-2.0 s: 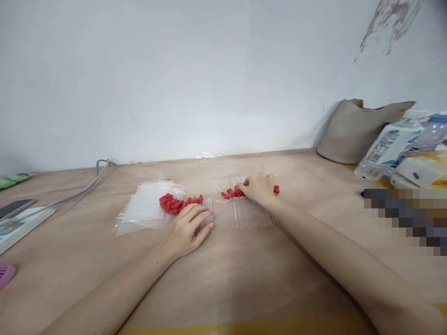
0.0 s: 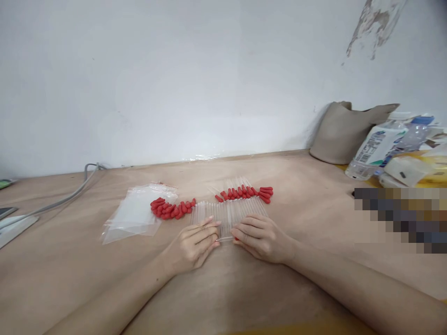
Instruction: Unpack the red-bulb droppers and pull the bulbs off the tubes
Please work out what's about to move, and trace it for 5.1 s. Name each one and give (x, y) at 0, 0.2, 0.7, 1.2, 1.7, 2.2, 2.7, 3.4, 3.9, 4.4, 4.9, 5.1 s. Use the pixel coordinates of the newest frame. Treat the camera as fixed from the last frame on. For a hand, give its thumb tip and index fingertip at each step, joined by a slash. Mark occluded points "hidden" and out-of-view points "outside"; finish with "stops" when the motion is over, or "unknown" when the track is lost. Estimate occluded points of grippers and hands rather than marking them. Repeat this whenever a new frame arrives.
red rubber dropper bulb: (236, 241) (237, 241) (264, 203) (277, 181) (265, 185) stops
clear dropper tube: (223, 239) (223, 241) (207, 205) (207, 207) hidden hidden hidden hidden hidden hidden hidden hidden
red rubber dropper bulb: hidden hidden hidden hidden hidden hidden hidden (250, 189) (244, 221) (237, 230) (236, 243) (237, 245)
clear dropper tube: hidden hidden hidden hidden hidden hidden hidden hidden (226, 223) (226, 231) (228, 242) (227, 244)
left hand: (215, 242)/(221, 240) (215, 243)/(221, 241) (197, 217)/(206, 205) (202, 214)/(209, 210) (212, 228)/(216, 214) (216, 234)/(220, 216) (214, 230)/(218, 217) (214, 230)/(220, 218) (215, 229)/(223, 211) (227, 234)/(230, 230) (223, 245)/(229, 243) (223, 246)/(228, 243)
right hand: (238, 240)/(233, 237) (240, 241)/(232, 239) (262, 208)/(258, 199) (282, 183)/(279, 180) (272, 186)/(272, 185) (269, 189)/(270, 189) (272, 187)/(272, 186) (249, 185)/(253, 193) (251, 224)/(249, 225) (235, 237)/(231, 223) (238, 244)/(234, 240) (240, 246)/(235, 243)

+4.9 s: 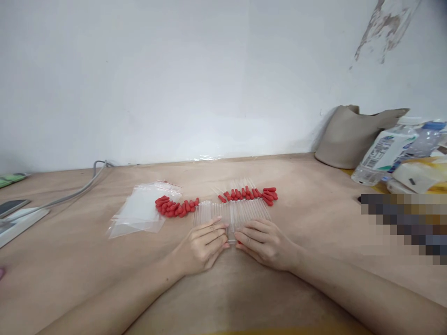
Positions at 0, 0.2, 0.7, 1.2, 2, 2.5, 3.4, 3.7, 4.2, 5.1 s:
red rubber dropper bulb: (238, 243) (239, 245) (281, 188) (273, 182) (274, 188) (272, 190) hidden hidden hidden hidden
clear dropper tube: (230, 242) (229, 243) (210, 203) (211, 206) hidden hidden hidden hidden hidden hidden
red rubber dropper bulb: hidden hidden hidden hidden hidden hidden (244, 185) (246, 202) (245, 230) (240, 247)
clear dropper tube: hidden hidden hidden hidden hidden hidden hidden (232, 195) (231, 231) (232, 246)
left hand: (225, 245)/(231, 243) (225, 246)/(231, 243) (203, 210)/(210, 201) (207, 213)/(215, 214) (222, 233)/(222, 218) (217, 233)/(224, 219) (217, 232)/(223, 219) (214, 223)/(220, 205) (227, 233)/(231, 229) (228, 247)/(233, 245)
right hand: (240, 244)/(236, 240) (242, 246)/(237, 243) (281, 192)/(276, 186) (275, 181)/(277, 182) (272, 186)/(272, 188) (274, 180)/(274, 185) (246, 186)/(244, 189) (255, 207)/(246, 201) (243, 239)/(238, 222) (243, 248)/(238, 242)

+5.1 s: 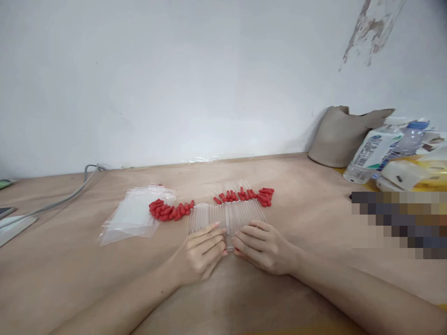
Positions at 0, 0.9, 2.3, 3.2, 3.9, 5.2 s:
red rubber dropper bulb: (235, 249) (295, 176) (260, 186) hidden hidden hidden
clear dropper tube: (228, 248) (210, 201) hidden hidden hidden hidden
red rubber dropper bulb: hidden hidden hidden (244, 183) (236, 238) (260, 216)
clear dropper tube: hidden hidden hidden (230, 174) (228, 237) (219, 226)
left hand: (224, 250)/(229, 247) (201, 213)/(210, 203) (218, 242)/(222, 218) (215, 231)/(219, 209) (229, 239)/(232, 233) (210, 230)/(214, 226)
right hand: (239, 250)/(234, 244) (292, 182)/(300, 169) (254, 185)/(256, 189) (239, 184)/(243, 186) (237, 238)/(236, 236) (261, 222)/(256, 216)

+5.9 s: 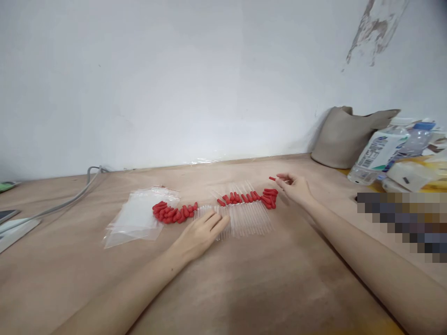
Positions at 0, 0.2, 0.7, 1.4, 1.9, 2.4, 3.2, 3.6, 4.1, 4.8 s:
red rubber dropper bulb: (272, 179) (271, 180) (271, 188) (271, 188) hidden hidden hidden hidden hidden hidden
red rubber dropper bulb: hidden hidden hidden hidden (238, 196) (231, 198) (237, 234) (240, 241) (267, 191) (276, 182)
clear dropper tube: hidden hidden hidden hidden hidden (218, 192) (230, 234) (230, 240) (210, 206) (215, 210)
left hand: (215, 224)/(228, 218) (220, 226)/(229, 212) (231, 241)/(226, 223) (227, 242)/(231, 217) (220, 226)/(222, 210) (218, 225)/(220, 205) (230, 236)/(232, 232) (226, 243)/(231, 240) (203, 215)/(210, 206) (212, 217)/(220, 215)
right hand: (276, 179)/(277, 176) (275, 181)/(277, 180) (274, 184)/(272, 186) (275, 179)/(271, 184) (236, 197)/(239, 196) (227, 196)/(231, 202) (236, 235)/(232, 229) (240, 241)/(235, 238) (271, 196)/(268, 188) (280, 184)/(280, 181)

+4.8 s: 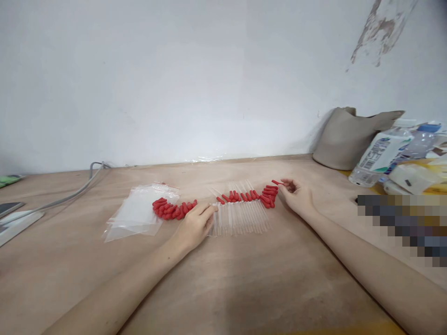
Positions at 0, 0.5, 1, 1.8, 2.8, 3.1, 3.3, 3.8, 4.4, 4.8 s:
red rubber dropper bulb: hidden hidden hidden (234, 192) (246, 220) (244, 223) (240, 228) (240, 239) (280, 188) (288, 182)
clear dropper tube: hidden hidden hidden hidden (229, 222) (228, 224) (231, 230) (229, 239) (211, 203) (219, 205)
left hand: (210, 215)/(219, 213) (226, 234)/(225, 219) (223, 238)/(225, 218) (227, 235)/(226, 216) (220, 223)/(228, 207) (225, 227)/(232, 221) (229, 230)/(233, 225) (222, 242)/(230, 239) (206, 214)/(216, 204) (214, 215)/(226, 207)
right hand: (280, 184)/(280, 182) (277, 184)/(279, 185) (279, 181)/(278, 184) (231, 191)/(234, 197) (254, 218)/(249, 216) (252, 226)/(247, 220) (240, 233)/(237, 222) (242, 239)/(238, 238) (281, 193)/(279, 186) (287, 185)/(287, 183)

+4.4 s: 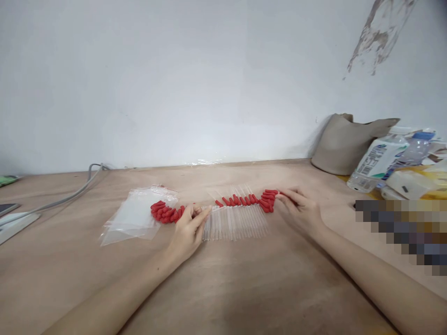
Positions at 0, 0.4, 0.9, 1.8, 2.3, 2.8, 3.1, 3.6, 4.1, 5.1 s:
red rubber dropper bulb: (279, 193) (287, 187) (269, 188) (272, 191) hidden hidden hidden hidden hidden hidden
red rubber dropper bulb: hidden hidden hidden hidden (240, 189) (241, 236) (237, 238) (238, 243) (242, 245) (276, 180)
clear dropper tube: hidden hidden hidden hidden (230, 185) (230, 235) (230, 238) (230, 243) (231, 244) (217, 211)
left hand: (205, 218)/(215, 208) (213, 219)/(225, 211) (230, 241)/(235, 215) (225, 237)/(228, 215) (215, 226)/(215, 204) (227, 236)/(235, 225) (230, 237)/(234, 232) (227, 244)/(232, 243) (224, 247)/(231, 245) (213, 219)/(222, 213)
right hand: (280, 197)/(278, 190) (286, 189)/(286, 188) (273, 186)/(274, 185) (232, 192)/(239, 195) (234, 191)/(239, 196) (243, 233)/(240, 230) (238, 238)/(233, 230) (238, 244)/(234, 239) (245, 245)/(237, 240) (278, 183)/(277, 182)

